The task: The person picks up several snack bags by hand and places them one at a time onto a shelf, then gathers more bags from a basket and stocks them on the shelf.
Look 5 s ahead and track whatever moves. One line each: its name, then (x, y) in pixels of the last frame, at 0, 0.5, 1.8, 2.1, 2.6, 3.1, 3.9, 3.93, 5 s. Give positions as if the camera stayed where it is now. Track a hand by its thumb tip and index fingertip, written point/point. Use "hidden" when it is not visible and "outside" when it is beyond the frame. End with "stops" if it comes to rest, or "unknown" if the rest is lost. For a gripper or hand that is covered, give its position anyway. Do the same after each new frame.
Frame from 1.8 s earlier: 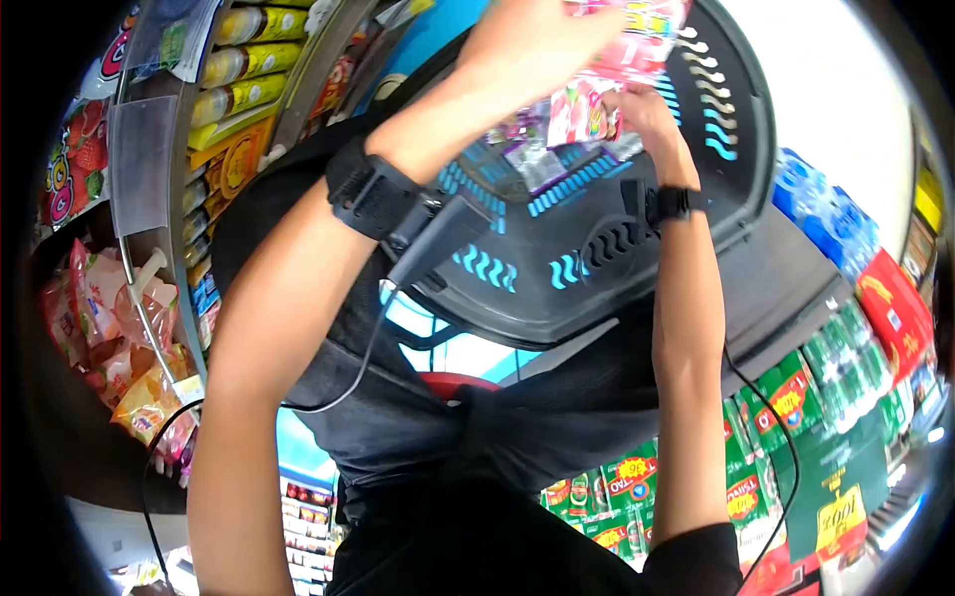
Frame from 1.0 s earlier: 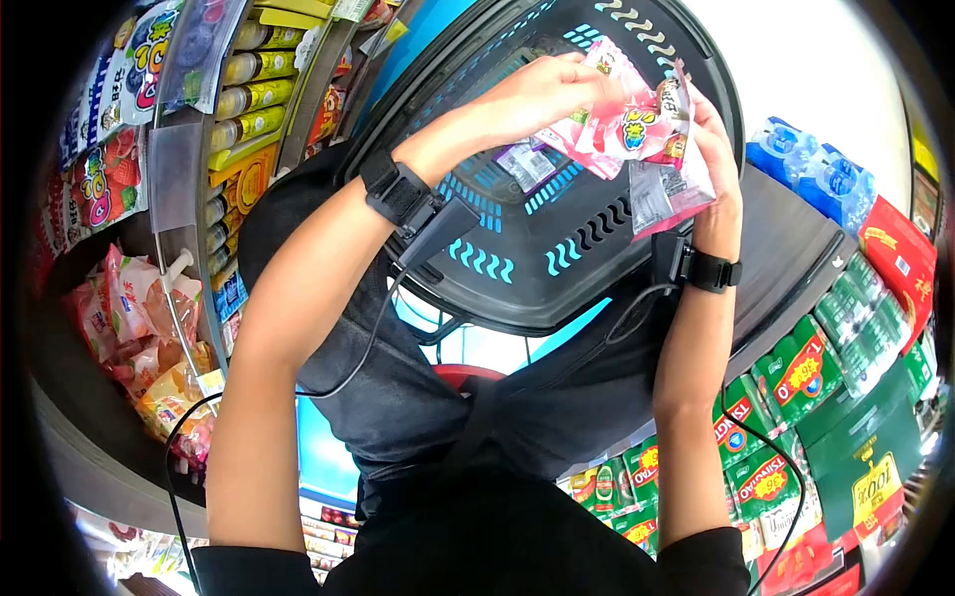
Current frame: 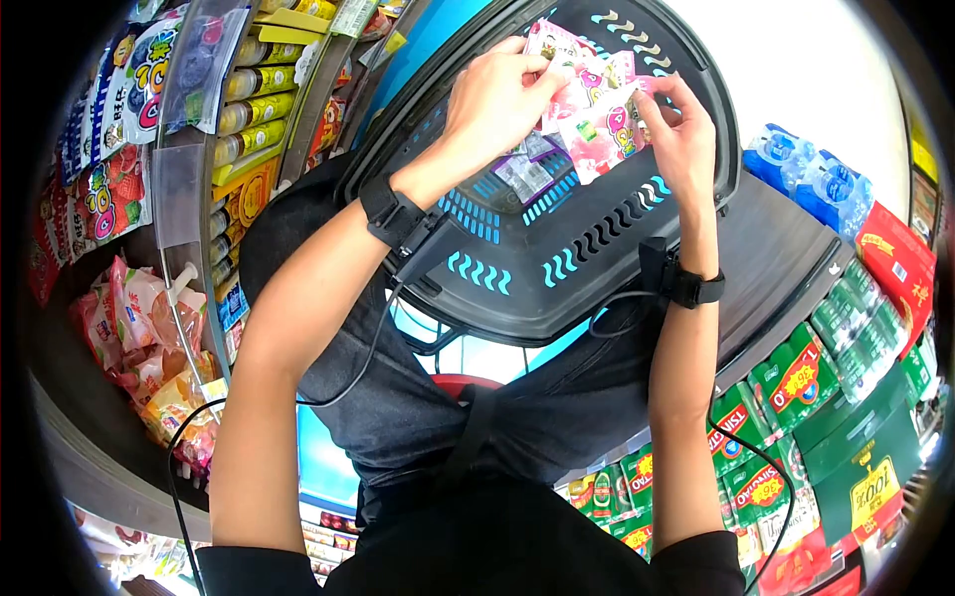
bunch of pink candy bags: (595, 101) (613, 107) (604, 104) (604, 103) (614, 99) (609, 98) (635, 83) (636, 82) (587, 88)
left hand: (565, 81)/(545, 78) (572, 52)/(582, 81) (592, 111)/(596, 83) (593, 114)/(599, 86) (606, 115)/(600, 84) (592, 105)/(555, 17) (620, 137)/(604, 58) (619, 142)/(602, 61) (562, 180)/(512, 76)
right hand: (636, 98)/(640, 94) (666, 86)/(679, 74) (614, 87)/(617, 70) (598, 100)/(610, 73) (617, 94)/(614, 75) (613, 94)/(640, 60) (617, 87)/(665, 50) (617, 89)/(659, 52) (566, 130)/(570, 84)

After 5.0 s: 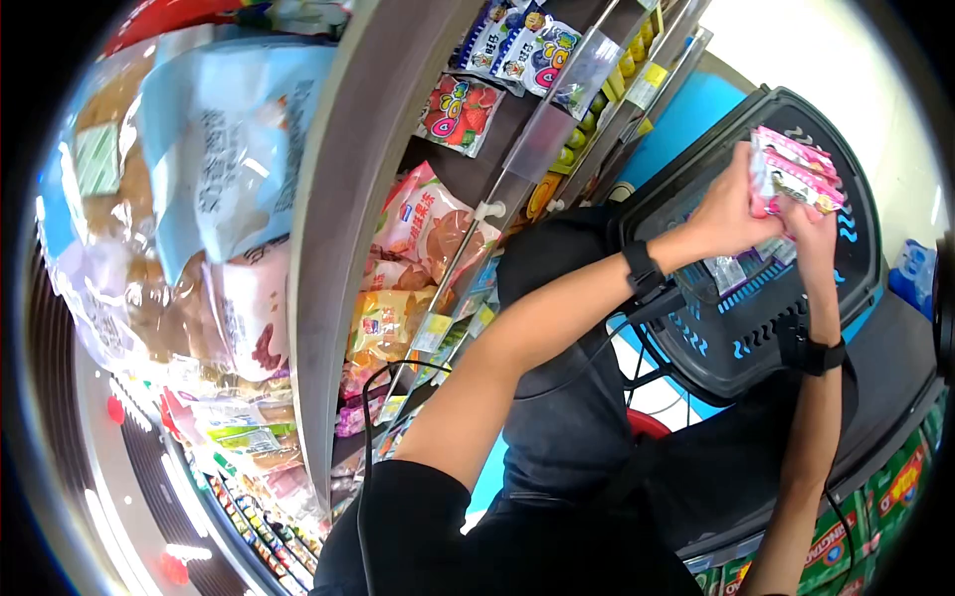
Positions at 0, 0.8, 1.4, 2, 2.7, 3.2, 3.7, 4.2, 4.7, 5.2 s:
bunch of pink candy bags: (794, 171) (486, 121) (460, 124) (473, 122) (478, 113) stops
left hand: (783, 224)/(760, 156) (495, 162)/(446, 137) (471, 157)/(376, 153) (481, 179)/(446, 177) (462, 214)/(446, 206) (426, 177)/(400, 154) (381, 127)/(415, 90) (410, 96)/(452, 59) (388, 101)/(415, 74) (487, 222)/(502, 219)
right hand: (784, 195)/(785, 168) (487, 165)/(480, 81) (494, 146)/(506, 118) (545, 200)/(555, 167) (675, 255)/(675, 250) (710, 273)/(707, 270) (706, 278)/(701, 277) (697, 276)/(693, 277) stops

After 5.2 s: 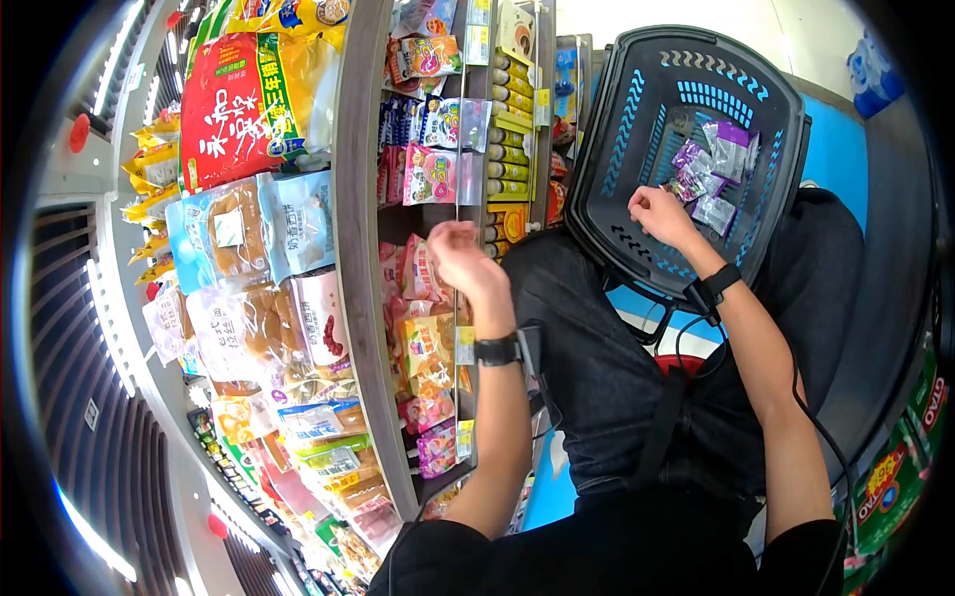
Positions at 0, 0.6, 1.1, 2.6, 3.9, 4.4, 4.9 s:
purple candy bag with hang tab: (694, 170) (694, 170) (684, 163) (659, 137) (668, 135) (664, 130) (673, 130)
left hand: (440, 228)/(448, 224) (622, 157)/(632, 161) (619, 130)/(630, 135) (621, 137)/(619, 135) (631, 140)/(629, 137) (611, 121)/(607, 116) (619, 116)/(619, 110)
right hand: (635, 211)/(637, 213) (648, 214)/(654, 219) (675, 194)/(684, 185) (685, 137)/(695, 136) (695, 115)/(698, 115) (699, 131)/(700, 129) (702, 103)/(700, 103)

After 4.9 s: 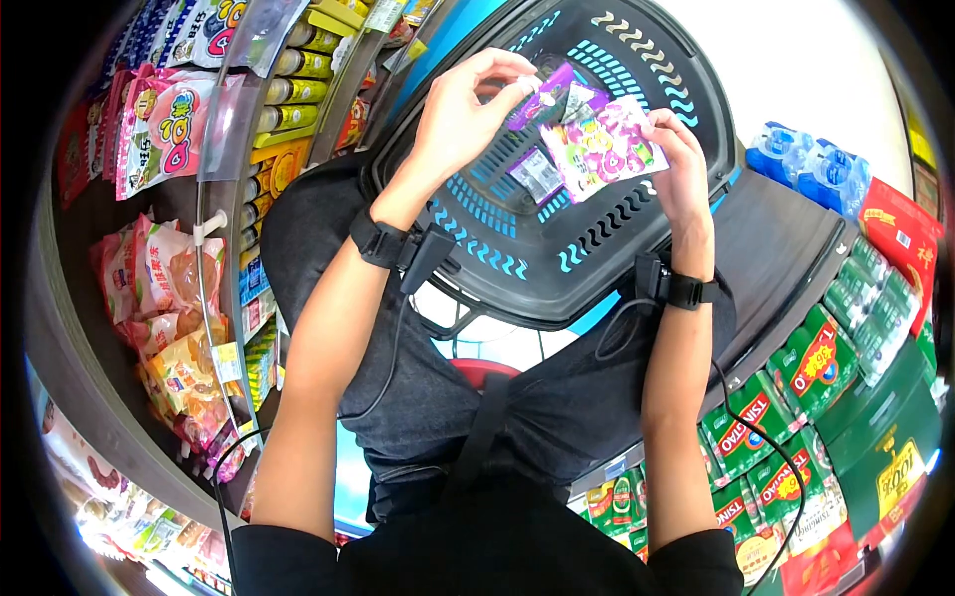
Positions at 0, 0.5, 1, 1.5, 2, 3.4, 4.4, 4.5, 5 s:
purple candy bag with hang tab: (591, 137) (576, 99) (575, 110) (591, 111) (588, 108) (563, 98) (535, 65) (533, 72) (539, 75)
left hand: (530, 85)/(531, 73) (509, 59)/(521, 56) (508, 58)/(519, 52) (530, 80)/(535, 75) (528, 77)/(535, 76) (535, 87)/(535, 74) (524, 83)/(503, 88) (521, 89)/(502, 96) (530, 94)/(515, 101)
right hand: (649, 128)/(647, 126) (630, 131)/(611, 111) (629, 136)/(610, 110) (645, 132)/(628, 99) (643, 133)/(624, 100) (602, 135)/(590, 114) (581, 123)/(597, 113) (583, 115)/(600, 97) (596, 114)/(609, 106)

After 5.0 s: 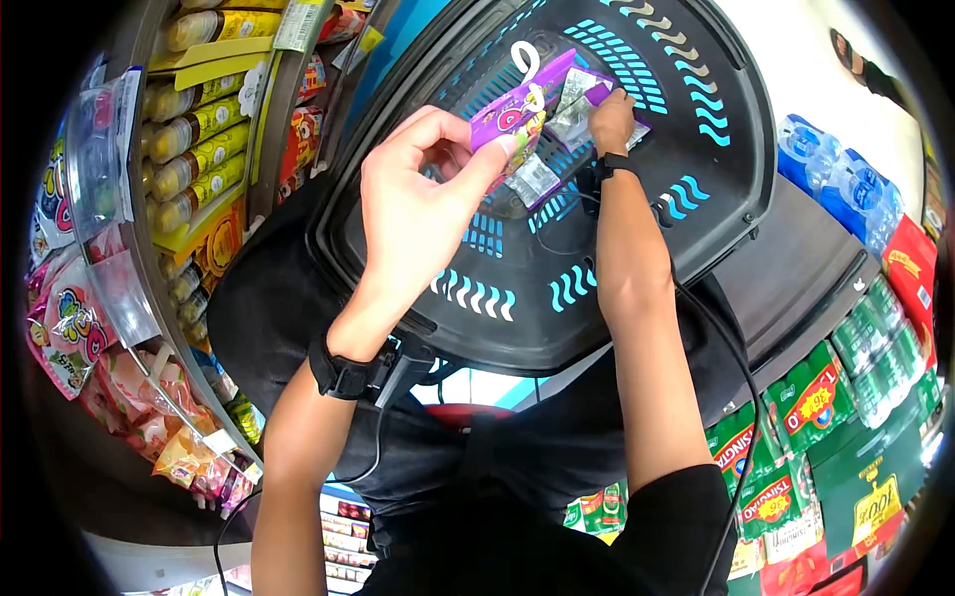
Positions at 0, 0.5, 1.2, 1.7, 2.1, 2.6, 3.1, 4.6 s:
purple candy bag with hang tab: (521, 113) (522, 117) (534, 129) (536, 125) (522, 127) (521, 125) (486, 185) (501, 331)
purple candy bag: (533, 180) (533, 180) (533, 180) (533, 180) (533, 180) (525, 184) (518, 188) (501, 390)
purple candy bag: (582, 109) (570, 121) (583, 133) (570, 147) (534, 200) (531, 203) (518, 202) (485, 455)
left hand: (506, 150)/(484, 158) (510, 153)/(489, 161) (523, 164)/(498, 175) (525, 157)/(499, 167) (512, 162)/(486, 165) (505, 166)/(483, 163) (452, 167)/(440, 135) (493, 345)/(498, 323)
right hand: (599, 107)/(615, 96) (584, 90)/(583, 76) (609, 124)/(618, 130) (591, 137)/(614, 136) (533, 192)/(548, 182) (521, 179)/(527, 167) (545, 181)/(559, 162) (547, 405)/(532, 377)

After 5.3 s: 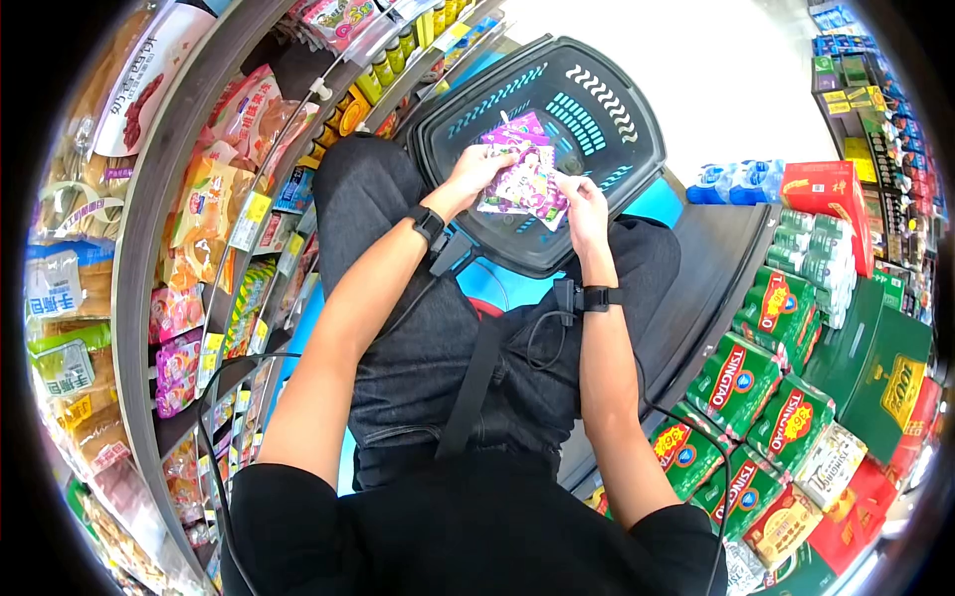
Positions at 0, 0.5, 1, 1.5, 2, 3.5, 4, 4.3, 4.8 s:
purple candy bag with hang tab: (518, 155) (513, 148) (519, 147) (533, 149) (524, 148) (506, 155) (521, 165) (506, 163) (525, 173)
purple candy bag: (534, 191) (583, 166) (555, 165) (571, 172) (562, 181) (532, 200) (586, 187) (573, 184) (547, 215)
purple candy bag: (525, 194) (505, 187) (504, 190) (509, 191) (509, 188) (519, 217) (575, 192) (559, 189) (530, 221)
left hand: (514, 156)/(520, 158) (505, 146)/(512, 146) (518, 155)/(523, 156) (530, 160)/(538, 161) (521, 152)/(525, 152) (504, 153)/(504, 152) (519, 135)/(530, 136) (513, 132)/(525, 138) (522, 144)/(517, 132)
right hand: (562, 182)/(564, 180) (594, 181)/(589, 174) (544, 186)/(543, 179) (569, 185)/(575, 169) (577, 192)/(573, 173) (525, 191)/(518, 184) (579, 180)/(582, 168) (564, 180)/(572, 162) (558, 176)/(545, 160)

